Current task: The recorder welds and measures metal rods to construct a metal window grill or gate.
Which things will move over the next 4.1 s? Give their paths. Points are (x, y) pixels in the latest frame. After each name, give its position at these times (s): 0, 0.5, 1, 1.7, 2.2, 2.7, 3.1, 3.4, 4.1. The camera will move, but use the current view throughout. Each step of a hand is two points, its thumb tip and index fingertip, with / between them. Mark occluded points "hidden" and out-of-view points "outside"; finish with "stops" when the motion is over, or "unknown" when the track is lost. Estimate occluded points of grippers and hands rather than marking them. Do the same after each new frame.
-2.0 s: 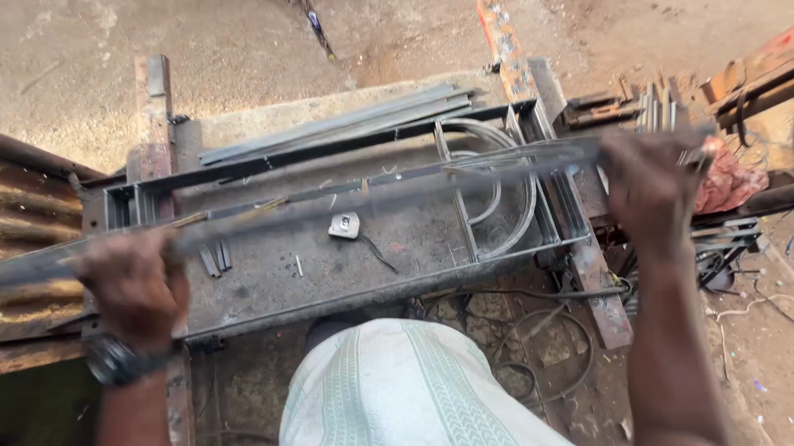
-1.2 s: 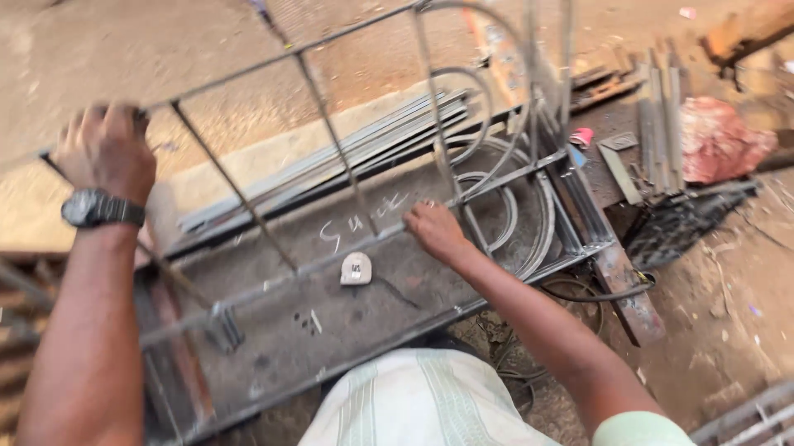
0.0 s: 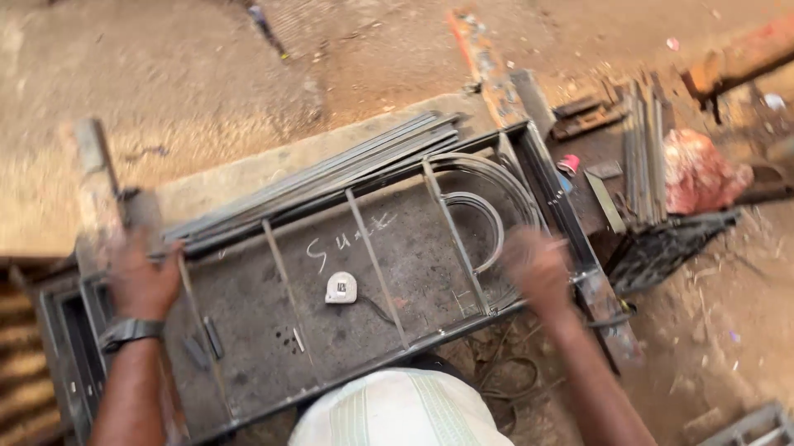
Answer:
steel window grill frame with arches: (329, 282) (359, 268) (367, 276) (329, 303) stops
straight square steel rod: hidden hidden hidden hidden hidden (286, 177) (265, 168) (241, 155) (264, 320)
straight square steel rod: hidden hidden hidden hidden hidden (279, 177) (257, 166) (232, 156) (256, 336)
straight square steel rod: hidden hidden hidden hidden hidden (308, 193) (287, 186) (264, 173) (288, 311)
left hand: (188, 246)/(154, 225) (113, 370)/(87, 375) (103, 375)/(98, 377) (127, 285)/(100, 271) (183, 259)/(186, 232) (179, 244)/(174, 232) (172, 245)/(157, 233) (133, 223)/(109, 208) (144, 374)/(125, 350)

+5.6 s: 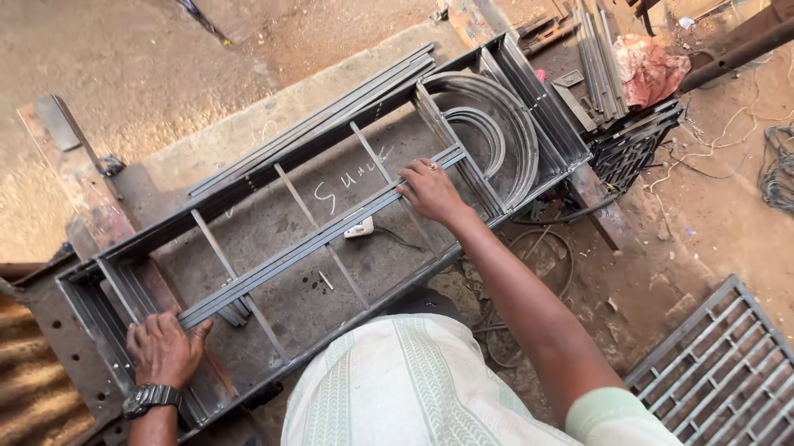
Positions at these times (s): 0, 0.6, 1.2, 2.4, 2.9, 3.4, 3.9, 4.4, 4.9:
straight square steel rod: (325, 230) (307, 204) (297, 196) stops
straight square steel rod: (330, 240) (328, 246) (328, 246) (334, 264) (338, 266) stops
white tape measure: (359, 227) (359, 227) (359, 227) (359, 227) (359, 227) (359, 227) (359, 227) (373, 256) (379, 263)
left hand: (208, 321)/(173, 314) (173, 285)/(164, 287) (175, 293)/(151, 279) (206, 349)/(190, 338) (184, 371)/(190, 346) (183, 367)/(189, 350) (191, 362)/(193, 347) (188, 360)/(192, 347) (197, 366)/(198, 350)
right hand: (399, 186)/(401, 169) (380, 160)/(385, 156) (381, 163)/(382, 143) (429, 216)/(425, 214) (422, 220)/(424, 215) (380, 255)/(366, 254) (368, 263)/(371, 241) (383, 266)/(406, 262) (391, 273)/(392, 241)

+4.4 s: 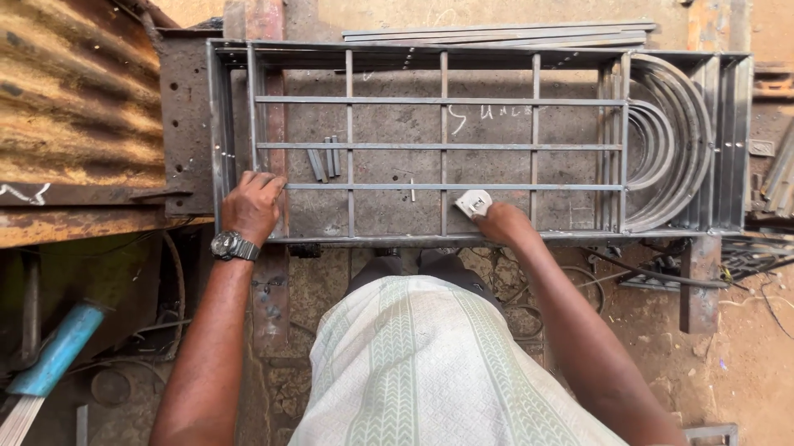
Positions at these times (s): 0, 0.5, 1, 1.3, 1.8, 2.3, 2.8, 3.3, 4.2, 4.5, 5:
white tape measure: (474, 203) (471, 212) (492, 211) (590, 237) (609, 258) outside (627, 334) (634, 317) (629, 315) (629, 315) (650, 346)
left hand: (274, 190)/(283, 182) (281, 200)/(288, 187) (325, 198)/(328, 168) (469, 176)/(468, 149) (544, 155)/(526, 151) (546, 155)/(533, 152) (540, 153)/(524, 151) (540, 153)/(522, 157) (541, 153)/(528, 153) stops
right hand: (471, 218)/(491, 228) (471, 228)/(489, 200) (486, 233)/(500, 222) (574, 247)/(584, 226) (593, 262)/(615, 247) outside/(577, 443) (607, 326)/(617, 323) (612, 314)/(618, 309) (605, 310)/(613, 308) (605, 310)/(613, 309) (626, 337)/(628, 334)

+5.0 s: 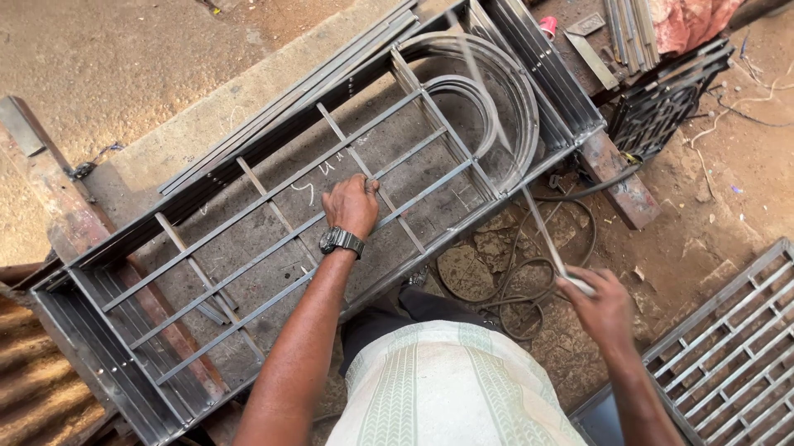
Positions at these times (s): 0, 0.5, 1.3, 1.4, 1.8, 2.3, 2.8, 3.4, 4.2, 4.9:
white tape measure: (579, 286) (579, 300) (577, 294) (577, 294) (575, 293) (584, 301) (521, 214) (513, 212) (514, 211) (534, 234)
right hand: (559, 287)/(565, 278) (556, 297)/(566, 287) (552, 296)/(563, 286) (552, 296)/(562, 287) (550, 296)/(562, 287) (555, 296)/(565, 286) (504, 217)/(513, 209) (496, 217)/(506, 211) (497, 215)/(506, 211) (521, 227)/(525, 212)

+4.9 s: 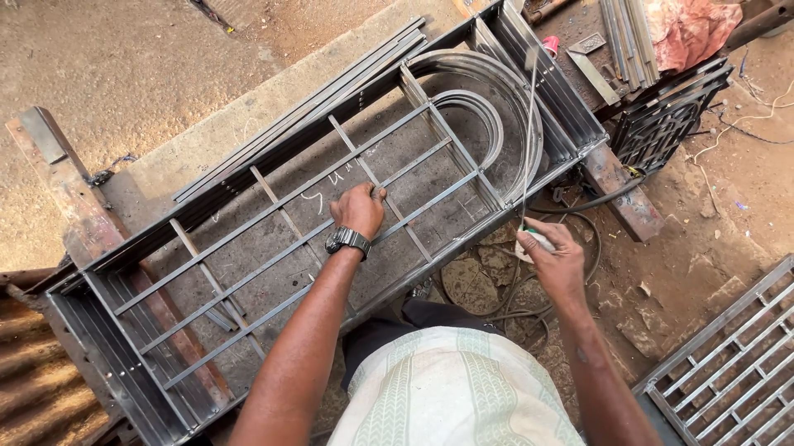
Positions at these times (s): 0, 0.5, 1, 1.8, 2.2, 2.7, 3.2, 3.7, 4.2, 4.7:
white tape measure: (533, 244) (509, 261) (609, 173) (599, 174) stops
blue and black welding electrode holder: hidden hidden hidden (637, 203) (682, 202) (659, 253) (559, 257) (557, 253) (547, 255) (542, 255)
left hand: (382, 188)/(377, 197) (379, 187)/(374, 193) (378, 189)/(372, 201) (375, 201)/(369, 218) (378, 202)/(373, 218) (381, 196)/(371, 208) (382, 196)/(371, 202) (381, 196)/(374, 209) stops
right hand: (521, 237)/(525, 224) (505, 252)/(505, 238) (604, 173)/(620, 166) (624, 189)/(622, 195) (663, 198)/(666, 197) (649, 271)/(659, 231) (526, 294)/(551, 264) (520, 292)/(553, 255) (510, 294)/(542, 255) (507, 294)/(542, 260)

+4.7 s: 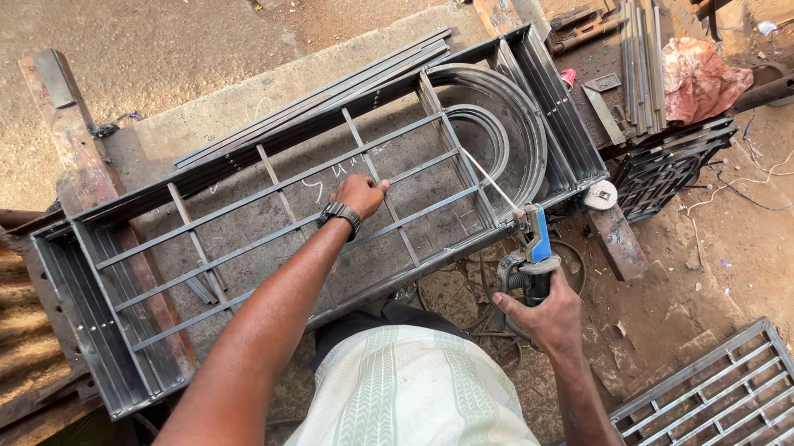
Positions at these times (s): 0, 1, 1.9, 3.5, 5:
straight square steel rod: (290, 228) (293, 232) (307, 227) (330, 208) (330, 208)
white tape measure: (600, 196) (600, 196) (600, 196) (620, 206) hidden
blue and black welding electrode holder: (537, 264) (538, 265) (680, 281) hidden hidden
left hand: (386, 186)/(378, 196) (388, 186)/(374, 197) (392, 185)/(379, 196) (392, 185)/(378, 194) (396, 193)/(382, 169)
right hand: (498, 297)/(536, 269) (498, 300)/(534, 265) (659, 258)/(667, 262) (603, 206)/(639, 202) unknown

